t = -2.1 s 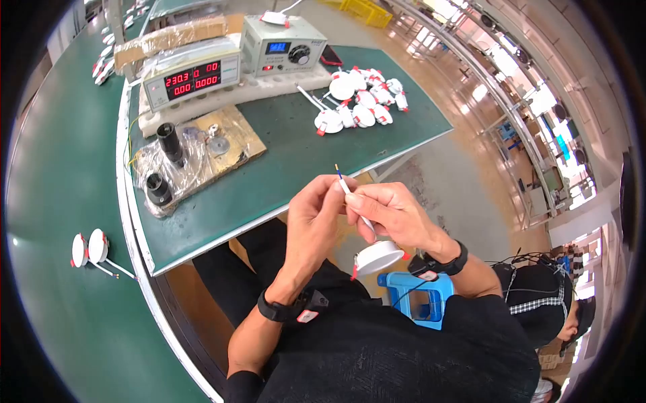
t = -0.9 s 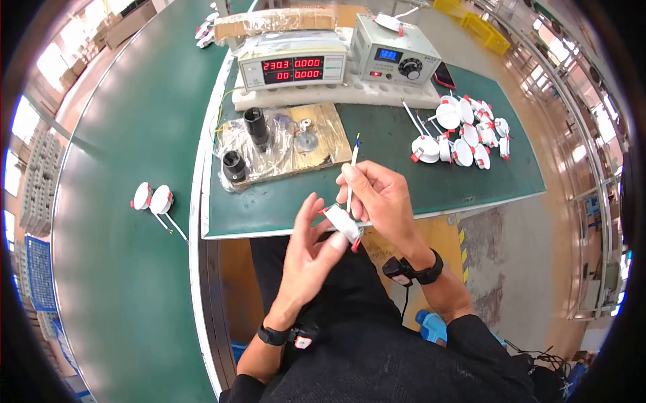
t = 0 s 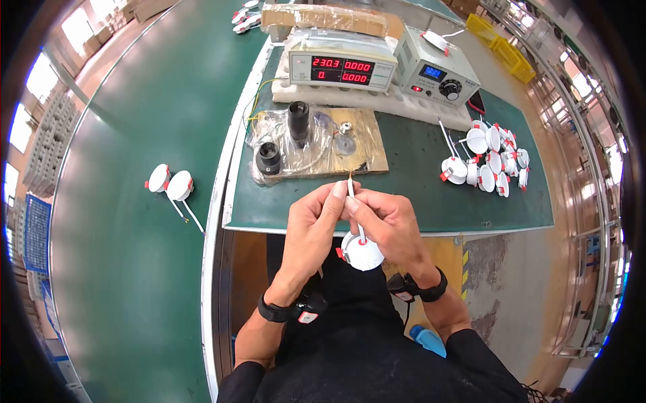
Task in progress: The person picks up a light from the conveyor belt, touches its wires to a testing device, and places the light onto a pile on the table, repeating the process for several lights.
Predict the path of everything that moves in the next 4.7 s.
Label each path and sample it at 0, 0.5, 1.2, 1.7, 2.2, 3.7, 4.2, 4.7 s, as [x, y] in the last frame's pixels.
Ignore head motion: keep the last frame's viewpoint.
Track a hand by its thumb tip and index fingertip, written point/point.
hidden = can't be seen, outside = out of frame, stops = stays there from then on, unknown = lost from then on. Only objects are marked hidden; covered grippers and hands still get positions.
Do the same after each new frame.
white round downlight with red clips: [362, 251] [368, 249] [360, 197] [366, 196] stops
left hand: [347, 191]/[359, 188] [339, 167]/[351, 166] [370, 193]/[368, 181] [376, 191]/[379, 181] [376, 193]/[380, 182] [378, 188]/[380, 177] [377, 193]/[380, 180] [372, 177]/[380, 177]
right hand: [350, 204]/[346, 218] [353, 204]/[348, 216] [350, 141]/[348, 158] [350, 143]/[351, 161] [353, 144]/[353, 161] stops

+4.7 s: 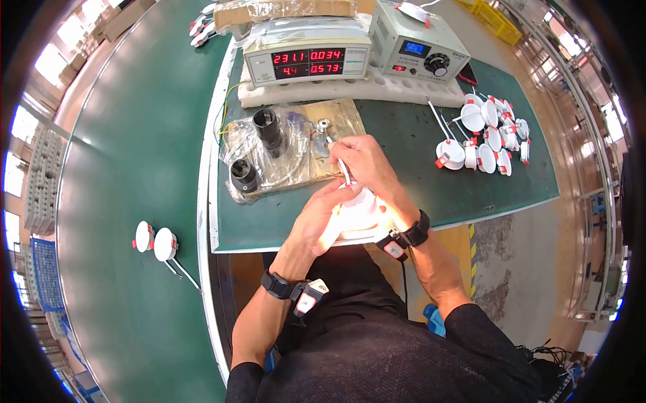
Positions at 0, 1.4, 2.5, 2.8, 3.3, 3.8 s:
white round downlight with red clips: [143, 236] [143, 255] [419, 302] [430, 297] [377, 277] [353, 243]
left hand: [356, 186]/[366, 181] [157, 302]/[155, 303] [391, 242]/[394, 251] [401, 233]/[410, 249] [346, 235]/[364, 217] [361, 248]/[363, 224]
right hand: [335, 149]/[336, 164] [328, 206]/[328, 218] [400, 269]/[391, 275] [418, 263]/[407, 269] [362, 231]/[356, 244] [336, 182]/[329, 197]

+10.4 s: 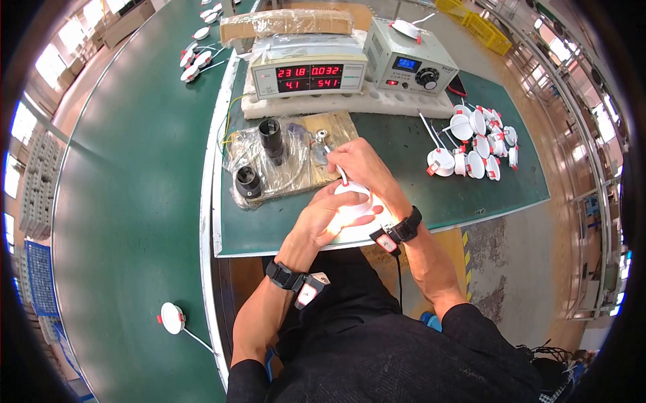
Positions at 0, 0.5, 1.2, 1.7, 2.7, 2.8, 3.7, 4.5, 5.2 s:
white round downlight with red clips: [353, 199] [353, 202] outside outside hidden hidden hidden hidden hidden
white round downlight with red clips: [173, 318] [173, 318] [173, 318] [162, 397] [368, 298] [370, 291] [351, 241] [456, 240] [512, 315]
left hand: [364, 196]/[366, 186] [357, 184]/[367, 185] [195, 400]/outside [197, 368]/[194, 367] [310, 259]/[332, 265] [314, 255]/[330, 255] [355, 242]/[353, 216] [448, 253]/[445, 224] [318, 301]/[311, 291]
right hand: [334, 161]/[336, 171] [333, 161]/[335, 168] [330, 181]/[330, 196] [299, 230]/[303, 240] [357, 285]/[347, 278] [356, 279]/[347, 274] [339, 179]/[328, 193] [481, 186]/[469, 201] [531, 293]/[525, 295]

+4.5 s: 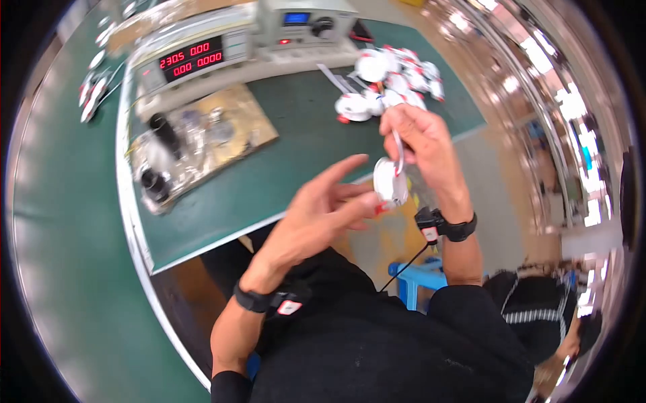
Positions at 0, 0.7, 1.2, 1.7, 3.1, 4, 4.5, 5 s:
white round downlight with red clips: [391, 182] [487, 245] [531, 218] [497, 170] [446, 107] [342, 161] [284, 194] [277, 174]
left hand: [374, 196]/[366, 166] [259, 289]/[251, 280] [225, 339]/[224, 342] [245, 334]/[244, 336] [229, 343]/[235, 338] unknown
right hand: [394, 112]/[385, 132] [494, 218]/[488, 222] [544, 197]/[540, 199] [505, 144]/[495, 148] [425, 59]/[418, 78] unknown

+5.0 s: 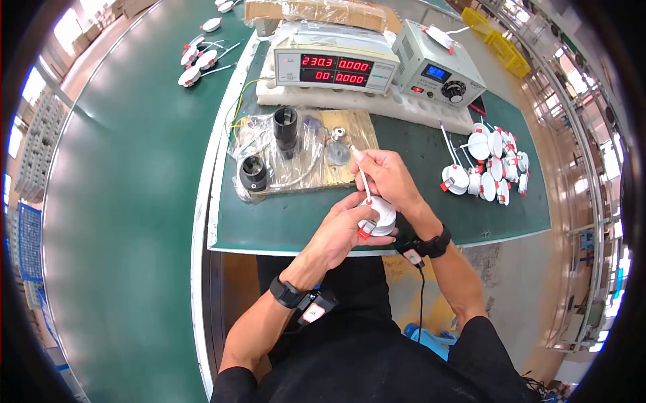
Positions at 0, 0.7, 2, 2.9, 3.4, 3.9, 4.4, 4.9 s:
left hand: [377, 212]/[383, 197] [385, 210]/[382, 199] [390, 207]/[387, 198] [388, 205]/[385, 194] [387, 209]/[385, 196] stops

